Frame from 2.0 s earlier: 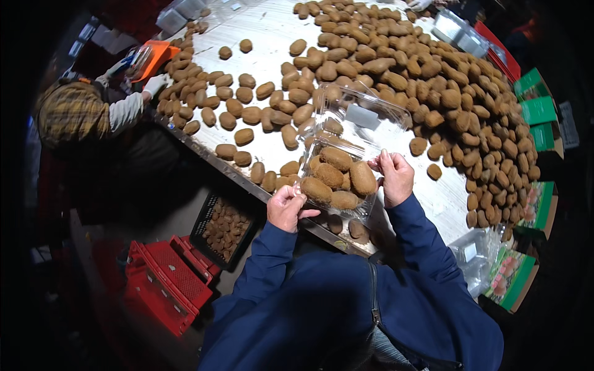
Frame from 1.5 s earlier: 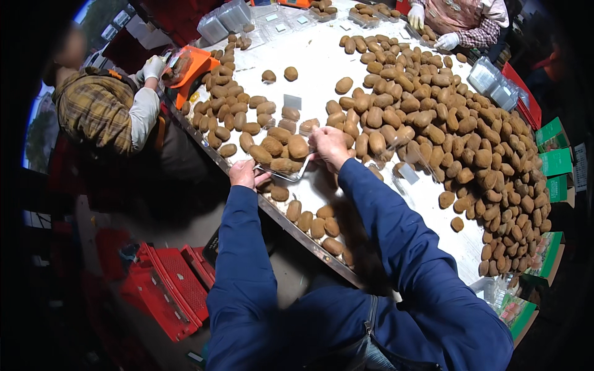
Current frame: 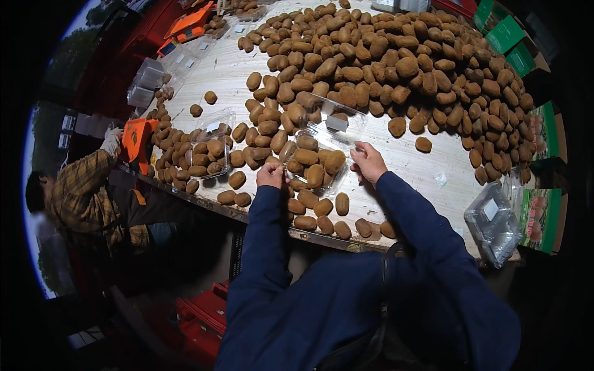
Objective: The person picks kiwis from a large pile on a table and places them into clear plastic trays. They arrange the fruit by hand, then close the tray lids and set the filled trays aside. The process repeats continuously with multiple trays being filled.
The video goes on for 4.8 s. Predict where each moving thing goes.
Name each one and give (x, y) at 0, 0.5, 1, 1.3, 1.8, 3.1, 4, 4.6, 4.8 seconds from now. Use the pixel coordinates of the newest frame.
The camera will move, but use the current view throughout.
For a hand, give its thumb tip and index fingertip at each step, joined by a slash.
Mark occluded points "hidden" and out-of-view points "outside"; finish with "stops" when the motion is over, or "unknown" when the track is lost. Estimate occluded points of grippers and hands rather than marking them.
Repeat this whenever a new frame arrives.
clear plastic clamshell tray: (317, 154) (330, 162) (342, 176) (289, 172) (249, 179) (241, 182) stops
clear plastic clamshell tray: hidden hidden hidden hidden hidden (483, 215) (386, 189) (369, 184) (360, 181)
left hand: (281, 165)/(282, 168) (300, 170)/(299, 173) (308, 188)/(308, 194) (257, 189)/(262, 192) (227, 199)/(230, 199) (412, 211)/(411, 209) (358, 166)/(355, 167) (339, 161)/(341, 166) (325, 164)/(328, 169)
right hand: (351, 152)/(354, 146) (356, 148)/(355, 156) (367, 155)/(363, 164) (309, 149)/(313, 158) (266, 160)/(274, 163) (510, 209)/(517, 203) (407, 216)/(410, 216) (422, 172)/(415, 152) (415, 83)/(426, 56)

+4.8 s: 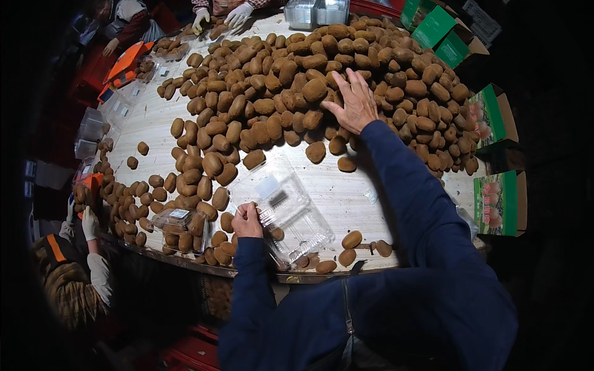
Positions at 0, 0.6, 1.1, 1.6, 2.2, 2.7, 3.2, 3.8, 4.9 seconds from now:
handful of brown kiwis: hidden hidden (371, 160) (371, 168) (300, 218) stops
handful of brown kiwis: hidden hidden hidden hidden hidden (357, 134) (349, 142) (331, 200) (305, 225)
brown kiwi: hidden hidden hidden hidden hidden hidden hidden (328, 184) (220, 304)
left hand: (251, 203)/(254, 207) (239, 204)/(244, 207) (244, 199)/(250, 202) (248, 196)/(252, 199) (253, 195)/(260, 199) (255, 196)/(262, 201) (253, 195)/(260, 200) (273, 210)/(251, 197) (214, 304)/(210, 300)
right hand: (326, 104)/(335, 72) (334, 158)/(336, 142) (368, 176)/(373, 158) (356, 167)/(361, 155) (317, 197)/(320, 173) (342, 144)/(343, 121) (356, 155)/(342, 139) (328, 192)/(321, 183) (299, 218)/(293, 205)

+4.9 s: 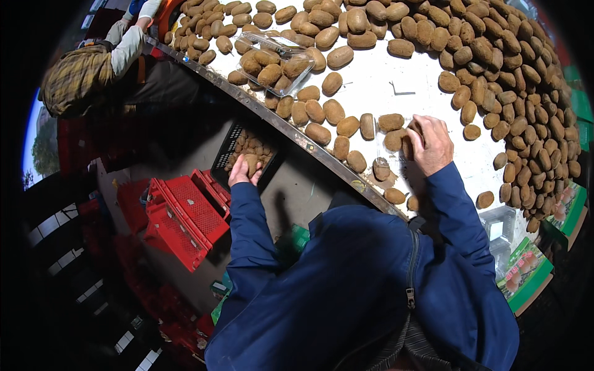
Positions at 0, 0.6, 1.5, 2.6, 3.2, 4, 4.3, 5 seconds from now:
brown kiwi: (250, 164) (236, 157) (248, 147) (253, 148) (256, 143) (259, 132) (262, 133) (251, 134)
left hand: (243, 161)/(242, 154) (223, 152)/(242, 148) (237, 146)/(249, 137) (239, 145)/(249, 135) (256, 145)/(250, 132) (262, 133)/(248, 120) (268, 134)/(253, 119) (230, 132)/(245, 121)
right hand: (411, 132)/(417, 116) (428, 136)/(429, 130) stops

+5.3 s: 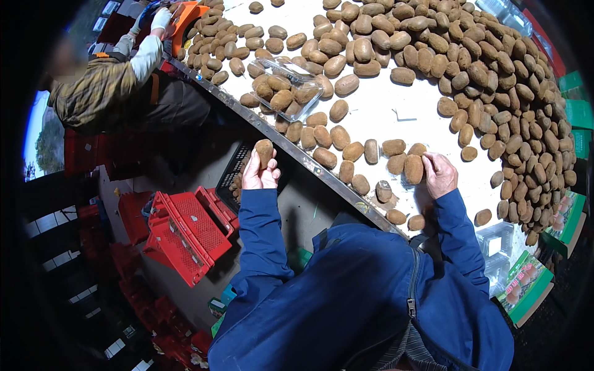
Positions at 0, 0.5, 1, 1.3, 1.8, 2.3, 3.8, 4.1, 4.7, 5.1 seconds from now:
brown kiwi: (264, 153) (260, 160) (281, 171) (280, 177) hidden hidden hidden hidden hidden hidden
handful of brown kiwis: hidden hidden hidden hidden hidden (469, 131) (441, 158) (452, 159) (431, 154) (432, 154)
brown kiwi: hidden hidden hidden hidden hidden hidden (421, 161) (396, 151) (375, 164) (314, 171)
left hand: (249, 151)/(261, 145) (246, 155)/(263, 152) (268, 164)/(283, 164) (266, 169)/(279, 169) (230, 189)/(249, 190) (296, 149)/(299, 147) (421, 177)/(421, 148) (403, 168)/(396, 140) (371, 164)/(373, 146) (312, 172)/(306, 158)
right hand: (427, 158)/(427, 154) (427, 158)/(427, 154) (427, 158)/(427, 154) (427, 157)/(428, 153) (425, 157)/(426, 153) (469, 135)/(484, 122) (439, 177)/(437, 150) (438, 179)/(442, 153) (417, 177)/(426, 144) (421, 176)/(431, 148)

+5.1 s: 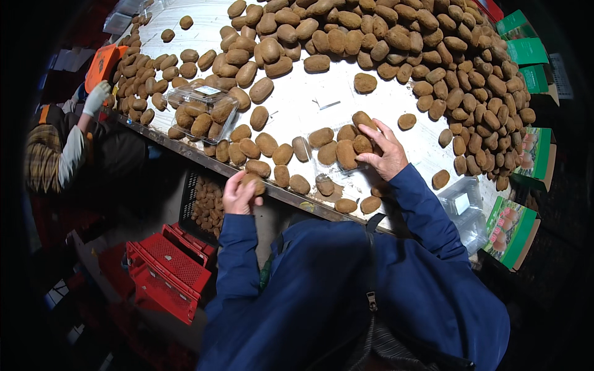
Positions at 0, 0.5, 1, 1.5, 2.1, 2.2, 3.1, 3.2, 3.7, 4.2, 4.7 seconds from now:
clear plastic clamshell tray: (334, 135) (334, 135) (339, 136) (339, 132) (340, 127) (340, 126) (268, 103) (230, 101) (200, 101) (190, 102) (208, 96)
brown kiwi: (365, 83) (365, 83) (365, 83) (372, 80) (338, 130) (337, 130) (337, 130) (337, 130) hidden hidden hidden
left hand: (250, 185)/(243, 173) (210, 199)/(201, 199) (316, 169)/(307, 162) (316, 161)/(312, 160) (314, 154)/(311, 153) (313, 153)/(309, 151) (242, 132)/(239, 131) (210, 131)/(209, 131) (168, 121)/(169, 123) (167, 122)/(165, 125) (219, 92)/(217, 89)
right hand: (359, 159)/(361, 128) (363, 153)/(368, 133) (364, 98)/(367, 86) (369, 89)/(377, 74) (353, 126)/(358, 108) (370, 113)/(377, 102) (300, 71)/(300, 74) (261, 69)/(262, 73) (251, 87)/(253, 87) (435, 185)/(442, 181) (440, 218)/(445, 219)

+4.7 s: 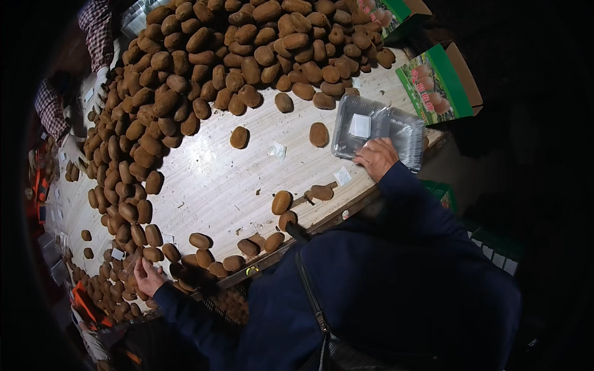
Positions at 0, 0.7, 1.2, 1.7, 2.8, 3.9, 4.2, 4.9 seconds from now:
clear plastic clamshell tray: (377, 133) (374, 135) (376, 131) (420, 125) (198, 198) (205, 198) (195, 201) (189, 204)
brown kiwi: hidden hidden hidden hidden (169, 92) (465, 56) hidden hidden
left hand: (142, 260)/(140, 258) (247, 208)/(246, 204) (328, 193)/(332, 174) (359, 185)/(366, 158) (190, 209)/(193, 207) (180, 213)/(181, 212) (176, 218)/(174, 214) (177, 222)/(175, 218)
right hand: (356, 160)/(361, 155) (366, 149)/(368, 146) (380, 137)/(383, 137) (433, 116)/(433, 118) (178, 115)/(170, 99) (459, 54)/(474, 52) (427, 49)/(435, 42) (196, 155)/(188, 125)

